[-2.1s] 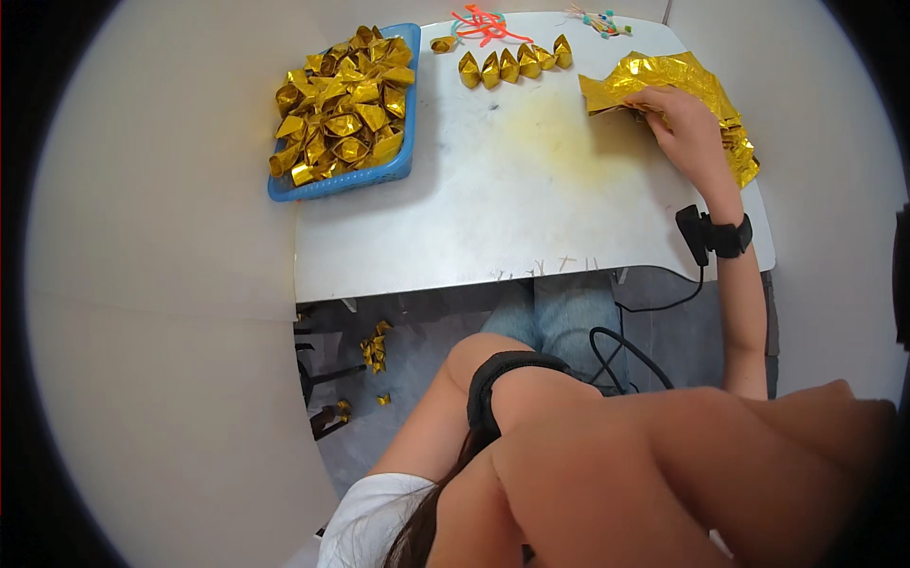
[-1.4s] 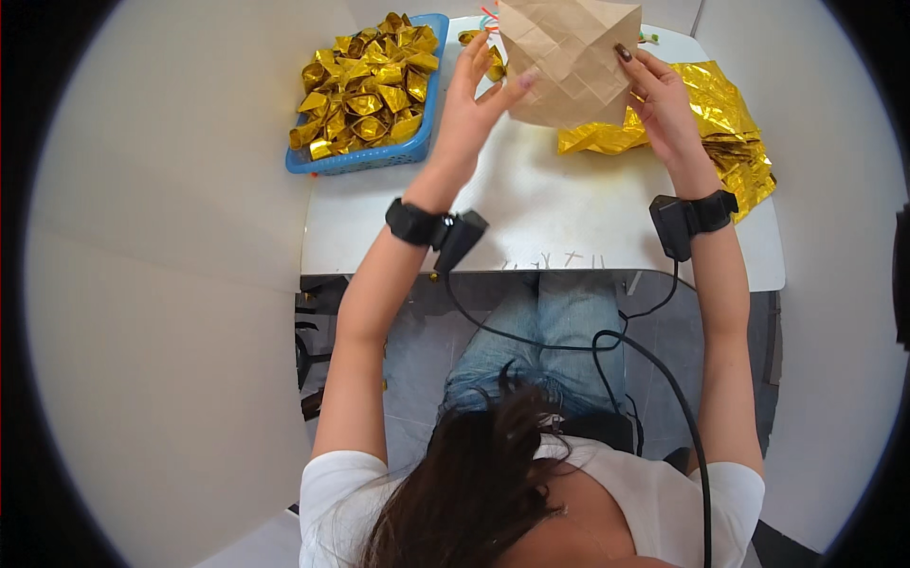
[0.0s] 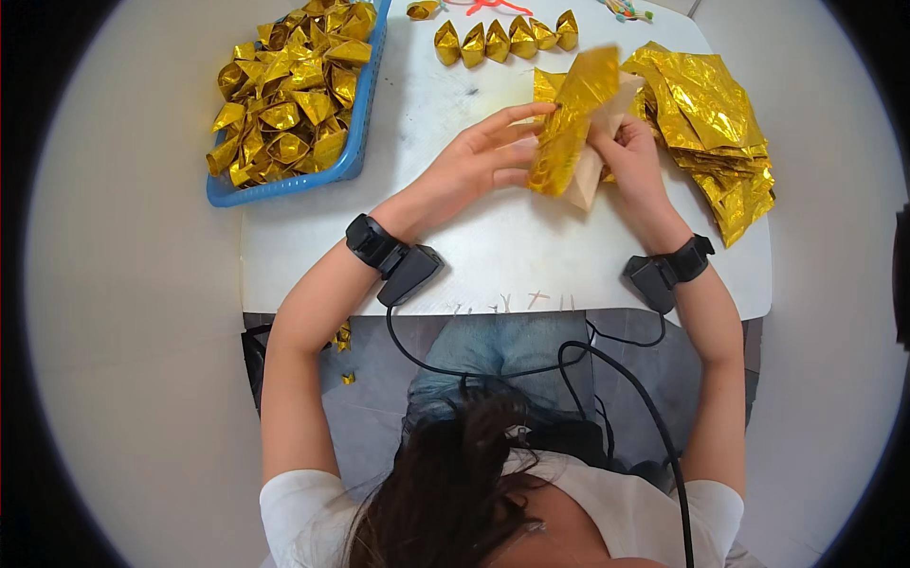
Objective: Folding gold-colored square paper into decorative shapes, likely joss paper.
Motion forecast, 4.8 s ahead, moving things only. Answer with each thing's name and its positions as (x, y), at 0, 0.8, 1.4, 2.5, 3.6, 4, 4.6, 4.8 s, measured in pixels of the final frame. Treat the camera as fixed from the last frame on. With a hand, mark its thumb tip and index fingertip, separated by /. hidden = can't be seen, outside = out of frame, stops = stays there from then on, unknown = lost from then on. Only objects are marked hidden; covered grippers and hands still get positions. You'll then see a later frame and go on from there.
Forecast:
gold foil paper sheet: (580, 125) (552, 152) (563, 133) (550, 133) (555, 140) (521, 135) (543, 134) (526, 133)
left hand: (533, 145)/(546, 110) (524, 155)/(531, 121) (501, 128)/(521, 89) (509, 143)/(527, 122) (507, 136)/(520, 122) (513, 145)/(510, 108) (525, 140)/(537, 116) (513, 127)/(528, 129)
right hand: (581, 123)/(575, 124) (591, 124)/(589, 117) (587, 152)/(587, 144) (580, 139)/(579, 113) (577, 150)/(561, 117) (575, 151)/(560, 131) (591, 130)/(580, 112) (587, 132)/(591, 97)

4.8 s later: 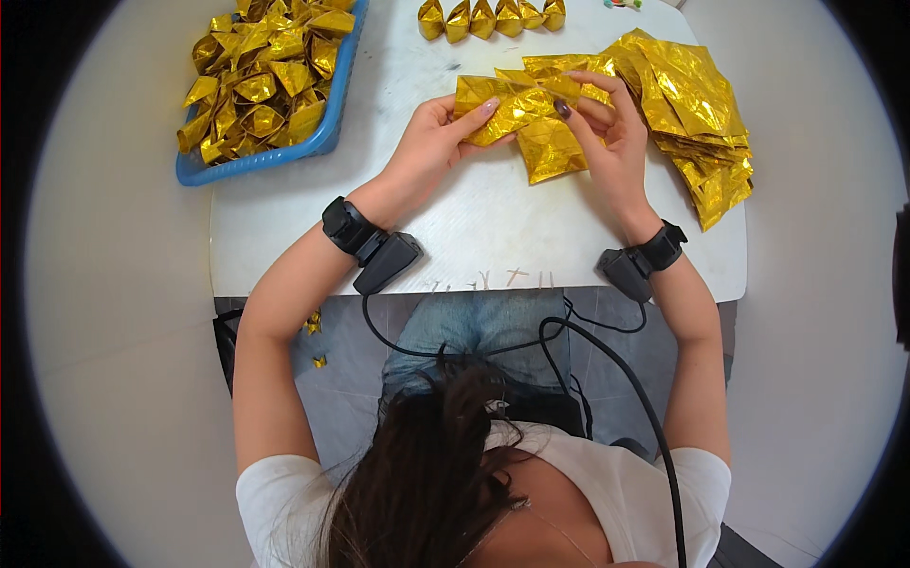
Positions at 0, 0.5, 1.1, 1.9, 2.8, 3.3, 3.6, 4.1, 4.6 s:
gold foil paper sheet: (506, 109) (500, 113) (521, 125) (536, 120) (523, 141) (522, 122) (525, 121) (588, 17) (596, 27)
gold foil paper sheet: (552, 148) (552, 148) (552, 148) (552, 148) (552, 148) (552, 148) (552, 148) (552, 148) (559, 118)
left hand: (493, 103)/(507, 105) (494, 109)/(508, 108) (499, 137)/(508, 113) (513, 131)/(509, 132) (505, 115)/(535, 130) (492, 101)/(519, 106) (497, 106)/(519, 107) (491, 90)/(513, 102) (493, 102)/(486, 81)
right hand: (569, 110)/(575, 76) (553, 123)/(537, 100) (556, 132)/(547, 115) (561, 121)/(547, 86) (538, 137)/(530, 140) (551, 127)/(538, 114) (532, 161)/(527, 90) (581, 36)/(605, 13) (590, 108)/(602, 63)

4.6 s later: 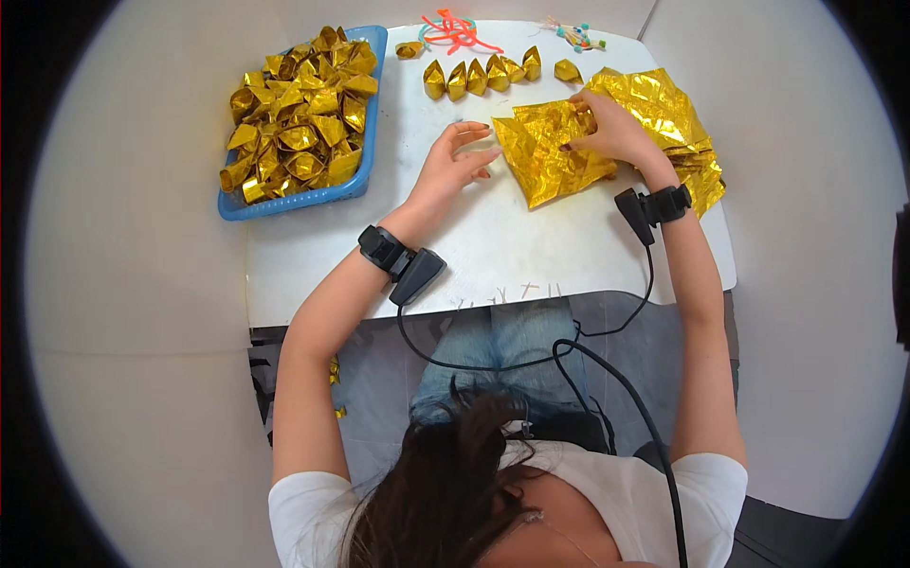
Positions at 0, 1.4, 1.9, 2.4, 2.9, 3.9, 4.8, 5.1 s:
gold foil paper sheet: (546, 151) (529, 131) (517, 114) (515, 130) (518, 150) (520, 143) (518, 151) (512, 149)
left hand: (493, 147)/(485, 131) (482, 142)/(479, 116) (454, 136)/(460, 125) (468, 135)/(466, 119) (474, 143)/(471, 140) (471, 155)/(479, 143) (489, 155)/(480, 109) (478, 151)/(481, 124)
right hand: (573, 143)/(578, 103) (569, 126)/(572, 96) (572, 142)/(558, 133) (562, 136)/(554, 117) (550, 162)/(537, 131) (549, 157)/(539, 149) (542, 156)/(525, 137) (543, 162)/(522, 144)

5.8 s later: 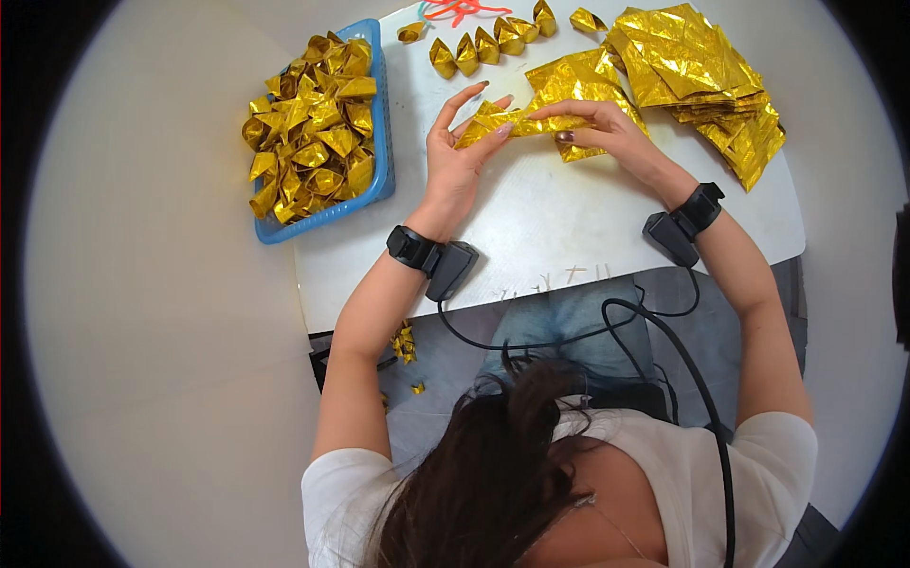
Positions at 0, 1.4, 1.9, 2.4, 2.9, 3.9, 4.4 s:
gold foil paper sheet: (520, 124) (535, 129) (551, 122) (548, 119) (539, 128) (535, 115) hidden
left hand: (509, 129)/(487, 87) (531, 146)/(525, 106) (526, 151)/(530, 134) (530, 135)/(535, 129) (529, 134)/(508, 113) (502, 121)/(527, 113) (493, 93)/(526, 98)
right hand: (568, 137)/(539, 128) (559, 123)/(547, 101) (574, 123)/(568, 110) (563, 123)/(564, 105) (555, 133)/(557, 124) (557, 151)/(539, 88) unknown

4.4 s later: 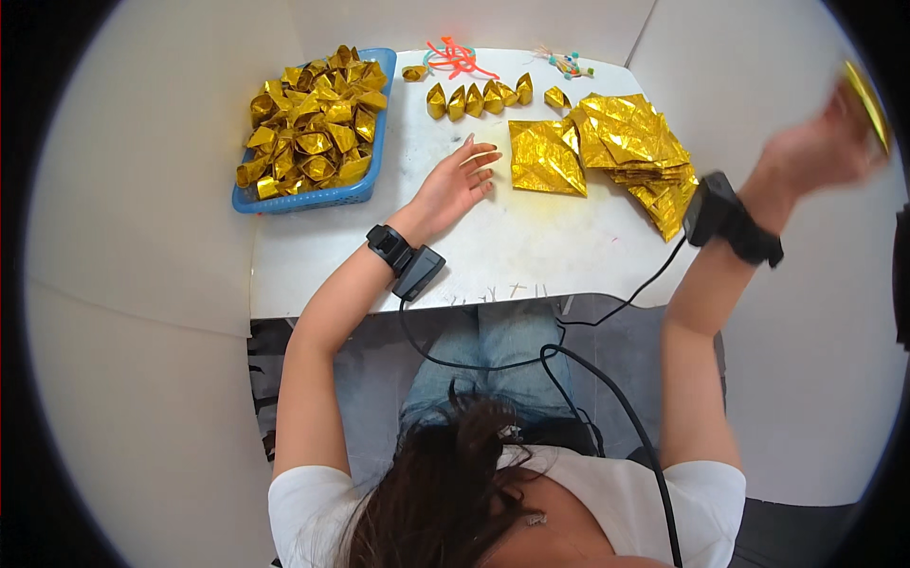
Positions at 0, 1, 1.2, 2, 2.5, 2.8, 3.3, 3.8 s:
gold foil paper sheet: (864, 108) (419, 81) stops
gold foil paper sheet: (547, 156) (503, 136) (499, 150) (504, 149) (495, 161) (493, 165) (491, 170) (502, 169)
left hand: (471, 140)/(493, 151) (469, 149)/(455, 125) (468, 157)/(465, 139) (464, 156)/(474, 135) (460, 149)/(467, 151) (464, 153)/(471, 156) (463, 158)/(465, 149) (482, 178)/(490, 157)
right hand: (823, 83)/(822, 68) (550, 137)/(535, 122) (543, 150)/(531, 139) (549, 158)/(540, 152) (535, 170)/(526, 160) (533, 175)/(524, 161) (541, 200)/(520, 159) (529, 171)/(521, 159)

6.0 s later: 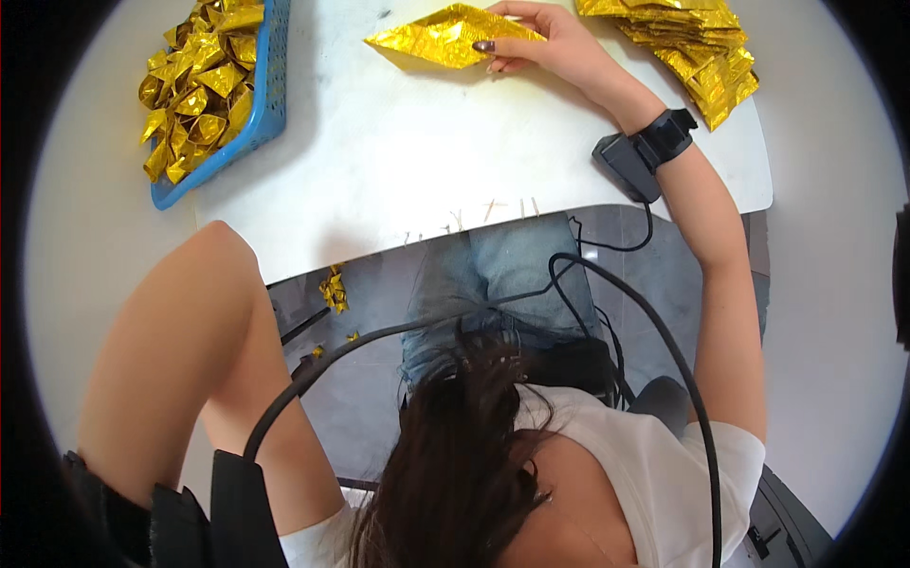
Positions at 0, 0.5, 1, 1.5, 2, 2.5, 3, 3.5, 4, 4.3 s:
gold foil paper sheet: (455, 37) (445, 66) (450, 48) (468, 21) (445, 28) (456, 44) (436, 37) (463, 34) (445, 60) (452, 66)
right hand: (490, 46)/(475, 27) (486, 70)/(470, 60) (489, 43)/(474, 36) (504, 22)/(499, 7) (496, 42)/(468, 7) (506, 40)/(484, 16) (496, 55)/(470, 28) (511, 24)/outside (502, 40)/(483, 26) (501, 42)/(486, 30)

